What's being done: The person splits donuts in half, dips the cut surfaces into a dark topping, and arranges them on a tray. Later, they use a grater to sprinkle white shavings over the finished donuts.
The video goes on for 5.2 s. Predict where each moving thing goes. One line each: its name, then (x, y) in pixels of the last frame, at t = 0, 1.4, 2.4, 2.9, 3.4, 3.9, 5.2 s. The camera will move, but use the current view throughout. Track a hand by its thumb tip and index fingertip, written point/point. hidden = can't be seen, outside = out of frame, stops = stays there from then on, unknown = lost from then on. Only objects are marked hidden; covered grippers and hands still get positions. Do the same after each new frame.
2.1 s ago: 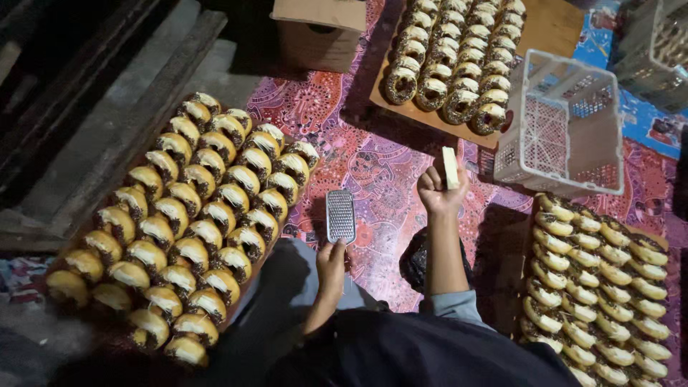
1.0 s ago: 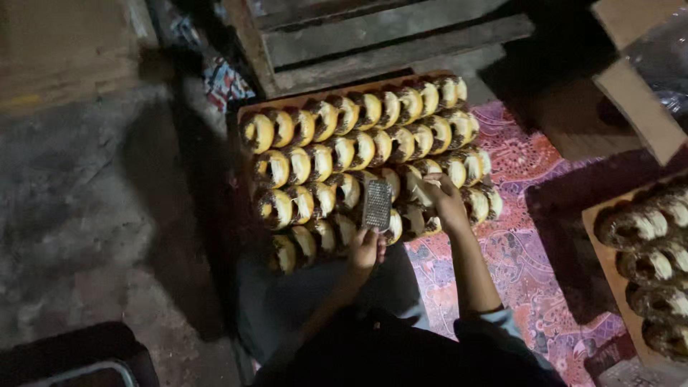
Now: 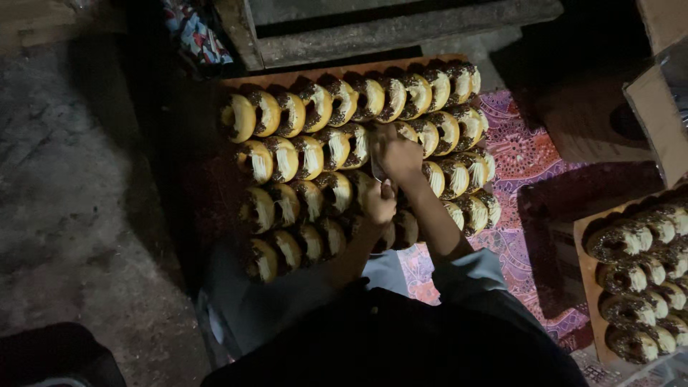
small metal hand grater: (378, 161) (410, 188) (416, 199) (420, 154) (447, 171) (437, 152) (454, 131)
pale block of cheese: (381, 143) (404, 141) (417, 143) (423, 140) (466, 128) (437, 128) (452, 99)
left hand: (389, 182)/(391, 185) (414, 213)/(413, 216) (420, 226)/(419, 225) (428, 177)/(428, 181) (446, 201)/(445, 203) (448, 177)/(445, 175) (466, 156)/(467, 149)
right hand: (376, 143)/(388, 131) (408, 131)/(416, 129) (424, 130)/(424, 128) (421, 135)/(429, 132) (471, 118)/(468, 115) (433, 129)/(438, 124) (453, 93)/(453, 93)

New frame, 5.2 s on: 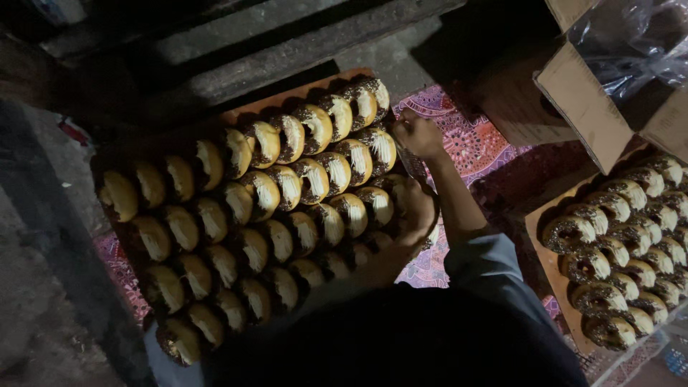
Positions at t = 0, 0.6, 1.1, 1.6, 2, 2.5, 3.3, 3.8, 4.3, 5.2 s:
small metal hand grater: (409, 161) (399, 253) (171, 328) (178, 306) (182, 294) (202, 193) (251, 237) (243, 197) (273, 225) (269, 223)
pale block of cheese: (400, 131) (418, 154) (406, 239) (364, 270) (253, 249) (187, 195) (231, 178) (230, 187) (244, 170) (244, 166)
left hand: (426, 185)/(425, 178) (404, 292)/(408, 291) (214, 365)/(221, 353) outside (204, 321)/(210, 321) (226, 213)/(233, 223) (262, 259)/(269, 269) (263, 214)/(269, 225) (285, 249)/(292, 250) (285, 251)/(289, 246)
right hand: (398, 125)/(400, 124) (427, 142)/(420, 143) (430, 227)/(413, 226) (375, 258)/(364, 253) (253, 235)/(249, 227) (179, 194)/(184, 176) (225, 167)/(226, 165) (224, 186)/(227, 170) (232, 158)/(236, 156) (238, 155)/(239, 153)

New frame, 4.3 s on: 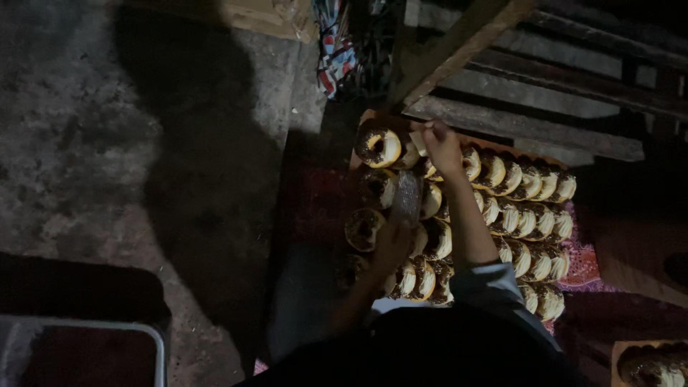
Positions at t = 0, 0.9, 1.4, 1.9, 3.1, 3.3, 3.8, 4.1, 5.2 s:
small metal hand grater: (406, 199) (406, 195) (409, 173) (429, 201) (443, 171) (446, 176) (456, 206) (468, 177) (462, 185)
pale block of cheese: (419, 143) (421, 141) (414, 154) (446, 163) (458, 164) (451, 161) (470, 152) (478, 166) (467, 165)
left hand: (405, 223)/(408, 227) (407, 224)/(408, 223) (415, 197)/(409, 209) (426, 230)/(425, 233) (450, 197)/(449, 204) (453, 199)/(451, 200) (456, 234)/(448, 242) (474, 201)/(466, 214) (467, 206)/(464, 212)
right hand: (421, 129)/(418, 130) (426, 129)/(422, 129) (411, 151)/(420, 141) (449, 152)/(452, 149) (457, 157)/(462, 152) (448, 156)/(455, 151) (472, 141)/(473, 142) (476, 159)/(485, 153) (467, 158)/(476, 154)

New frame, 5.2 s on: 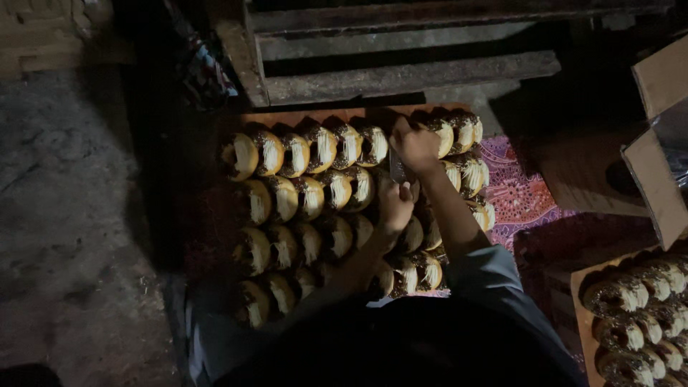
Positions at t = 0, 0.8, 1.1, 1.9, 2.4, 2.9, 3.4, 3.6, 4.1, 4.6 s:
small metal hand grater: (397, 162) (407, 159) (412, 187) (415, 170) (449, 174) (452, 177) (457, 183) (447, 162) (445, 167) (438, 198)
pale block of cheese: (394, 141) (405, 138) (405, 141) (416, 144) (465, 157) (457, 152) (494, 141) (466, 151) (446, 144) (462, 134)
left hand: (407, 182)/(406, 188) (415, 179)/(415, 181) (417, 207)/(415, 216) (423, 192)/(421, 200) (449, 201)/(447, 203) (453, 199)/(449, 204) (459, 216)/(456, 216) (453, 187)/(451, 191) (456, 191)/(450, 189) (438, 231)/(437, 226)
right hand: (393, 135)/(400, 128) (403, 133)/(411, 125) (403, 130)/(409, 124) (415, 137)/(422, 130) (468, 147)/(472, 143) (455, 146)/(463, 141) (488, 140)/(486, 141) (467, 144)/(469, 143) (444, 136)/(450, 133) (462, 132)/(460, 132)

